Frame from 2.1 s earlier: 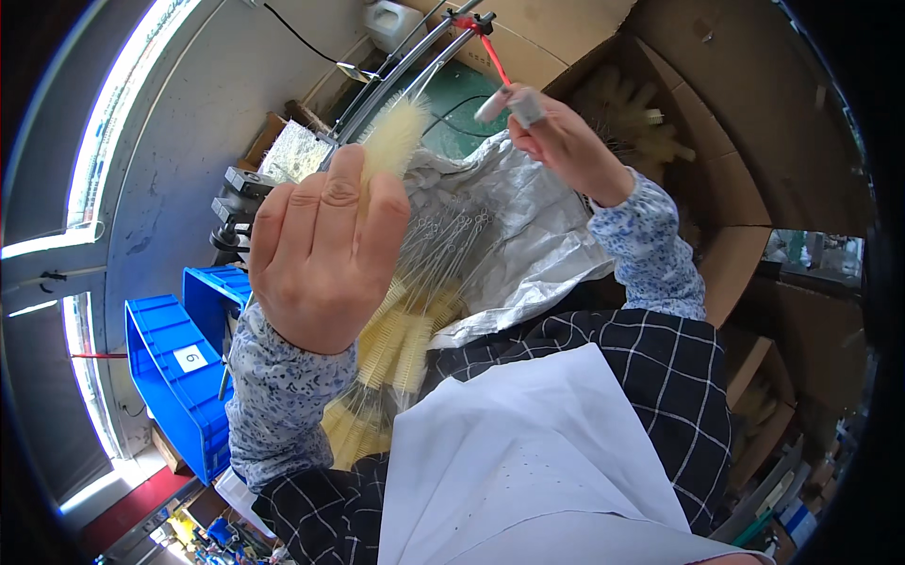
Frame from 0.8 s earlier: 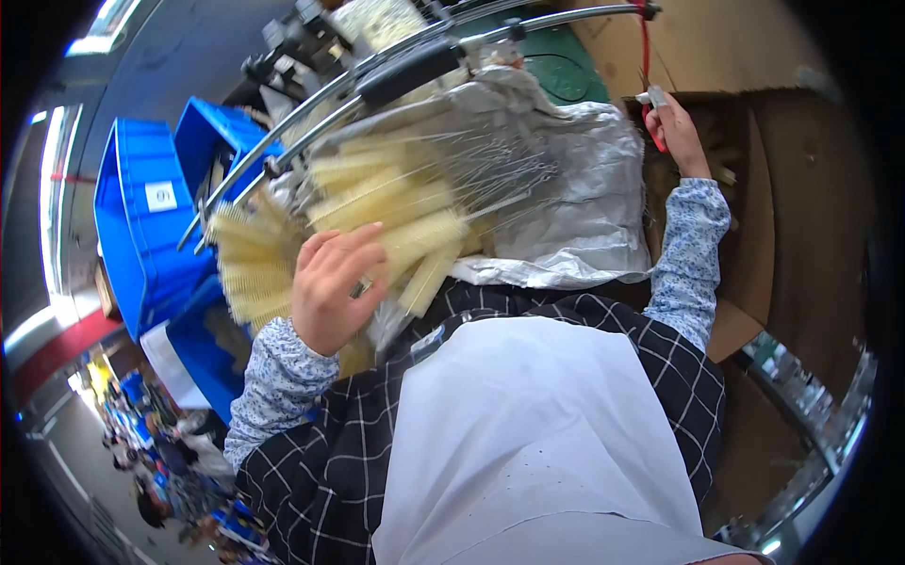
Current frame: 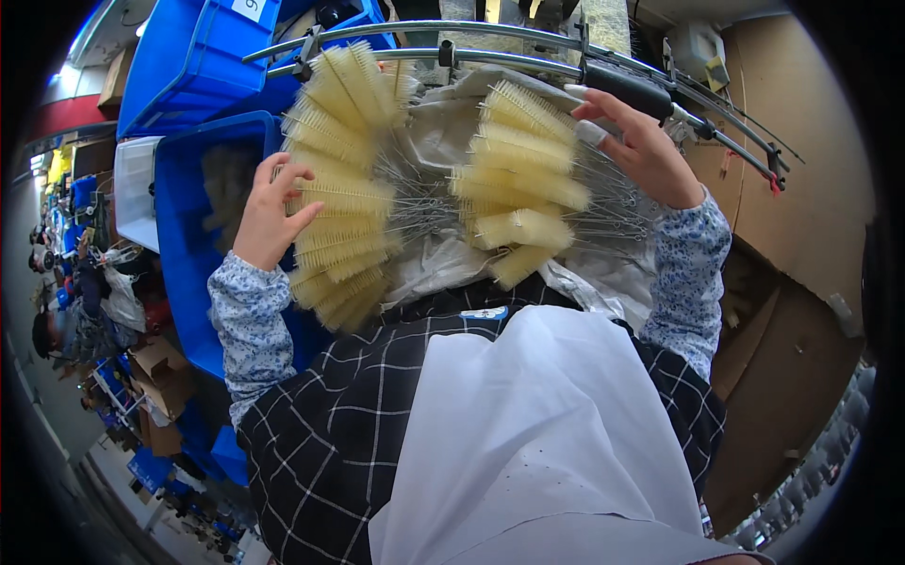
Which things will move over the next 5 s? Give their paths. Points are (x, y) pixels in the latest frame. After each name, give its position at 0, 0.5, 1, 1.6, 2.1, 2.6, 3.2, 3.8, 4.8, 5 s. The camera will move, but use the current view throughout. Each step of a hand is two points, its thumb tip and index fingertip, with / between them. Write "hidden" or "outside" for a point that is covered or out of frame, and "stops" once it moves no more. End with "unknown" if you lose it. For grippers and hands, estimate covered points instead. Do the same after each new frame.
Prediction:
yellow bottle brush: (344, 196) (320, 166) (500, 89) (606, 26) (601, 20) (619, 24) (548, 4) outside (625, 29) (656, 34)
yellow bottle brush: hidden hidden hidden (350, 221) (332, 197) (254, 175) (244, 188) (305, 164) (295, 178) (300, 174)
sliding carriage with black grip: (626, 90) (626, 90) (626, 90) (626, 90) (626, 90) (626, 90) (545, 70) (520, 68) (620, 94) (620, 94)
left hand: (319, 206)/(306, 173) (255, 201)/(248, 177) (330, 185)/(313, 118) (321, 238)/(322, 211) (261, 218)/(256, 184) (174, 216)/(154, 170) (166, 223)/(146, 170) (226, 186)/(211, 128) (205, 202)/(187, 149) (205, 192)/(189, 142)
right hand: (597, 137)/(581, 90) (508, 124)/(478, 83) (535, 105)/(516, 68) (624, 36)/(610, 21) (620, 28)/(598, 11) (659, 58)/(671, 44) (603, 37)/(601, 26) (583, 30)/(580, 20) (689, 60)/(682, 50) (717, 78)/(713, 65)

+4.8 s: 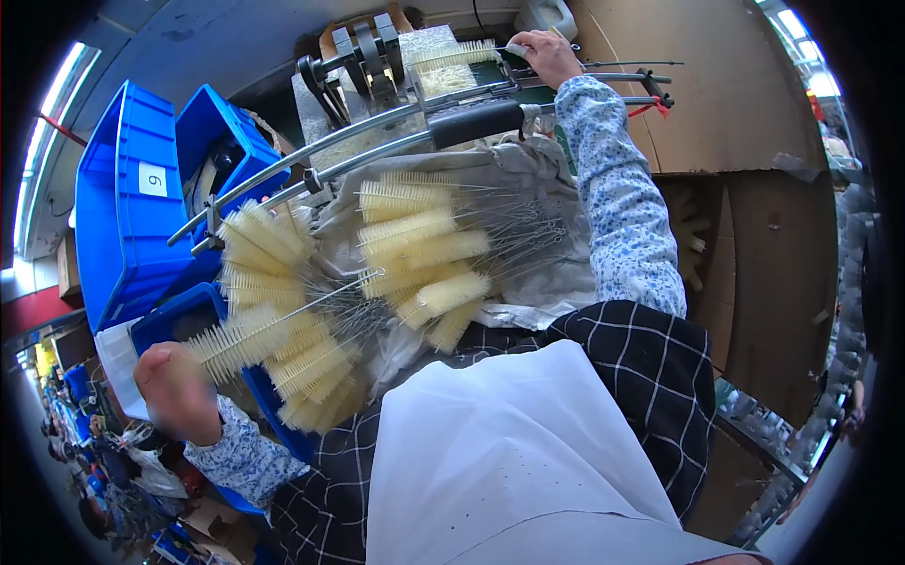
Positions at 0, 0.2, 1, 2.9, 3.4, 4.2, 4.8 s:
yellow bottle brush: (455, 55) (480, 45) (406, 29) hidden hidden hidden hidden
yellow bottle brush: (240, 340) (242, 336) (235, 352) (264, 324) (446, 78) (438, 63) (435, 63)
left hand: (186, 381)/(157, 347) (182, 374)/(155, 341) (181, 394)/(151, 360) (241, 362)/(214, 359) (261, 324)/(239, 294) (233, 327)/(227, 319) (239, 318)/(230, 293)
right hand: (522, 47)/(513, 41) (551, 47)/(542, 37) (536, 8)/outside (259, 284)/(258, 267) (464, 86)/(448, 76) (458, 60)/(434, 53) (445, 62)/(430, 49)

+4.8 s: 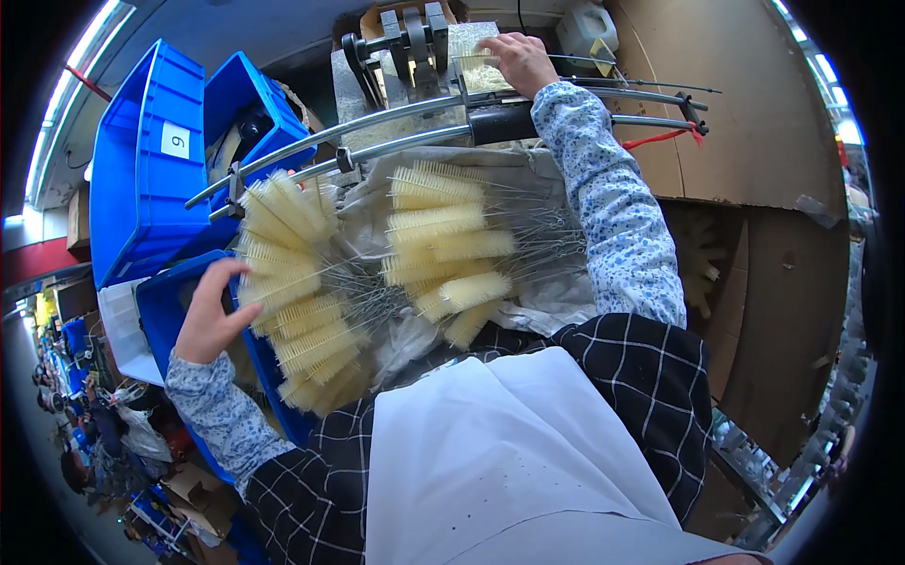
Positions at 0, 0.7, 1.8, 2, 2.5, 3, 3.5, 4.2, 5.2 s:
yellow bottle brush: (484, 58) (478, 56) (499, 54) (497, 55) (496, 55) (489, 51) (430, 62) (413, 63) (534, 63)
yellow bottle brush: (280, 287) hidden hidden hidden hidden hidden (278, 299) (278, 299) (256, 319)
sliding carriage with black grip: (509, 123) (509, 123) (520, 125) (519, 124) (518, 125) (514, 121) (449, 131) (422, 138) (514, 123)
left hand: (251, 291)/(245, 264) (493, 136)/(463, 128) (492, 136)/(461, 123) (491, 136)/(460, 123) (488, 137)/(457, 124) (481, 143)/(452, 134) (239, 285)/(227, 264) (284, 306)/(275, 280) (225, 335)/(223, 319)
right hand: (493, 59)/(481, 43) (478, 61)/(471, 60) (556, 63)/(551, 45) (562, 56)/(551, 48) (551, 56)/(548, 37) (534, 67)/(537, 49) (492, 74)/(490, 60) (466, 81)/(464, 64) (607, 92)/(594, 83)

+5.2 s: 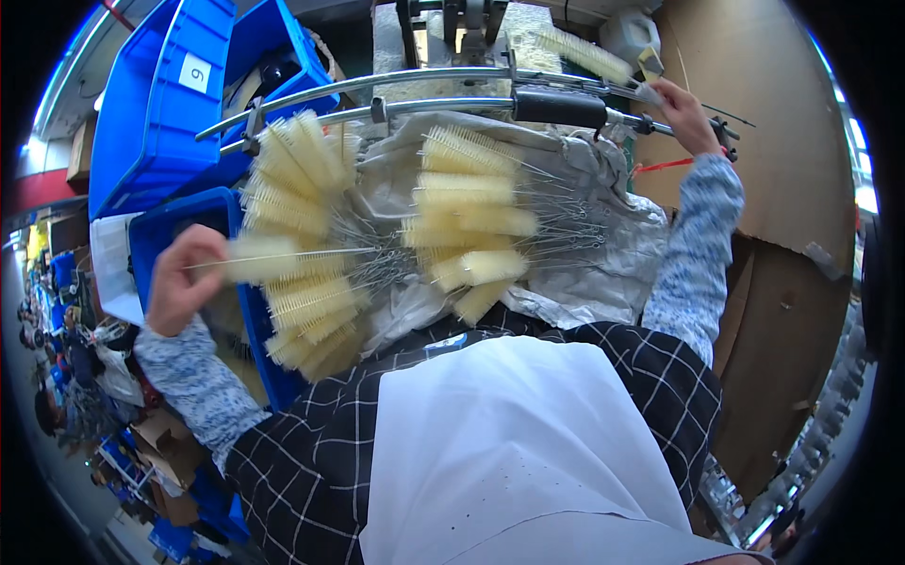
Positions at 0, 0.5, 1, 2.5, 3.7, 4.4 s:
yellow bottle brush: (262, 258) (434, 228) (539, 45) (488, 33) (576, 38) hidden
yellow bottle brush: hidden hidden (318, 263) (185, 230) (333, 151) (543, 49)
sliding carriage with black grip: (559, 109) (559, 109) (559, 109) (492, 102) (557, 107) (557, 107)
left hand: (219, 275)/(220, 257) (400, 237)/(412, 193) (304, 281)/(305, 248) (151, 290)/(131, 262) (260, 187)/(267, 134) (285, 213)/(283, 180)
right hand: (654, 100)/(642, 88) (464, 229)/(439, 204) (565, 56)/(551, 44) (537, 54)/(538, 43) (631, 63)/(623, 56) (570, 63)/(559, 47)

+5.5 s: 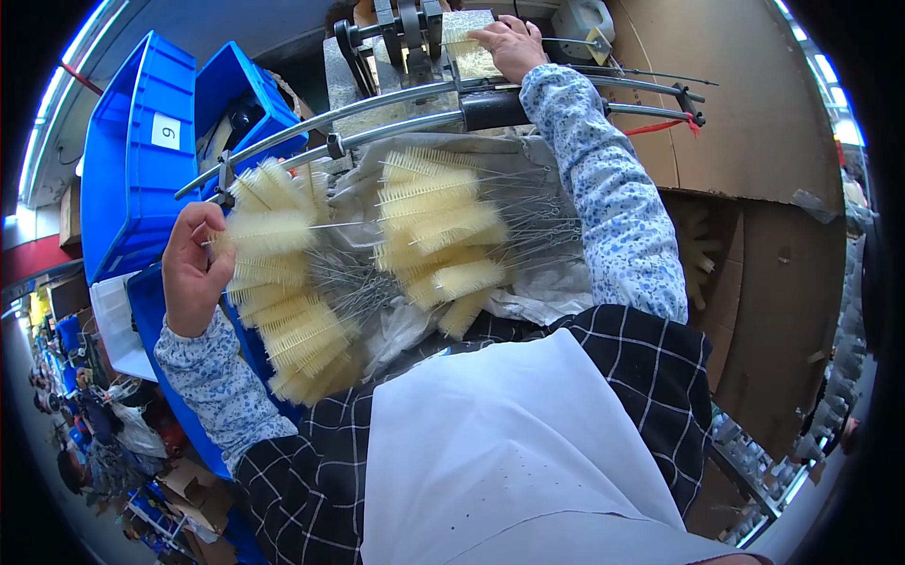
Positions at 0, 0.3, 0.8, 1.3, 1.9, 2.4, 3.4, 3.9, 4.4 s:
yellow bottle brush: (471, 40) (484, 40) (439, 47) (381, 57) (496, 41) (501, 59) (404, 161) stops
yellow bottle brush: (266, 233) (254, 236) (237, 243) (254, 241) (210, 244) (232, 169) (475, 49) (475, 41) (469, 43)
yellow bottle brush: hidden hidden hidden hidden hidden hidden (296, 221) (274, 211) (178, 205)
sliding carriage with black grip: (501, 109) (501, 109) (451, 116) (385, 132) (513, 109) (501, 109) stops
left hand: (228, 252)/(218, 223) (213, 258)/(201, 230) (202, 265)/(190, 239) (213, 264)/(201, 239) (167, 277)/(148, 251) (160, 224)/(148, 191) (285, 213)/(275, 198) (245, 222)/(242, 203) (135, 244)/(121, 246)
right hand: (489, 44)/(472, 32) (533, 54)/(541, 30) (490, 61)/(487, 43) (437, 67)/(433, 56) (545, 45)/(544, 35) (579, 70)/(567, 65) (499, 56)/(486, 43) (501, 47)/(483, 29) (520, 57)/(521, 39)

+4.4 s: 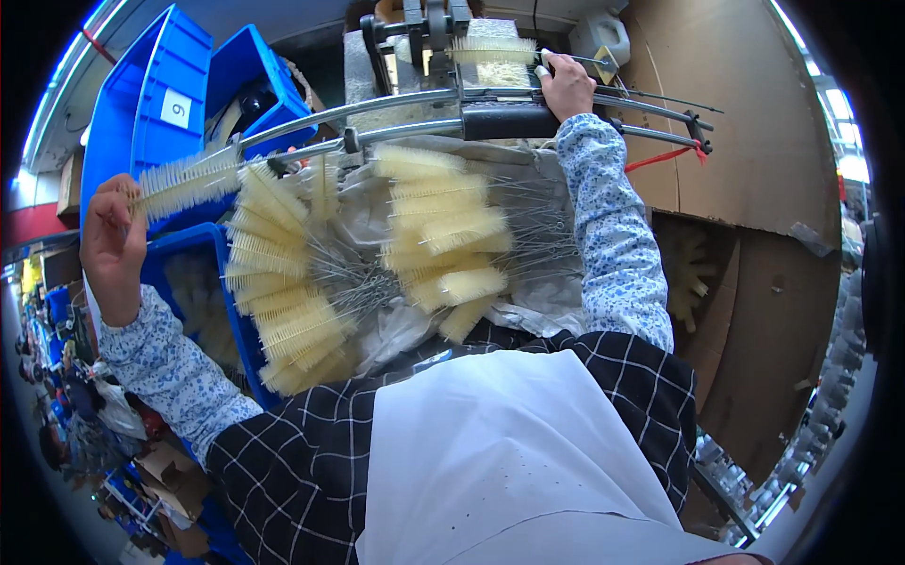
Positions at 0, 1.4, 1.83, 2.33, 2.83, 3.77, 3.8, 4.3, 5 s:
yellow bottle brush: (493, 51) (515, 51) hidden hidden hidden hidden hidden hidden hidden
yellow bottle brush: (188, 182) (340, 78) (491, 104) (504, 59) (498, 50) (421, 52) (415, 52) (469, 50) (506, 63)
sliding carriage with black grip: (509, 120) (509, 120) (509, 120) (509, 120) (509, 120) (422, 127) (413, 128) (480, 123) (565, 133)
left hand: (139, 218)/(125, 218) (250, 96)/(239, 78) (494, 126)/(491, 85) (471, 275)/(476, 187) (478, 275)/(485, 189) (481, 283)/(484, 195) (478, 283)/(482, 196) (464, 265)/(470, 187) (511, 200)/(554, 135)
right hand: (542, 70)/(545, 53) (582, 59)/(575, 52) (525, 114)/(500, 100) (529, 69)/(518, 57) (526, 57)/(500, 40) (477, 68)/(478, 55) (467, 68)/(469, 54) (524, 70)/(521, 55) (570, 96)/(565, 90)

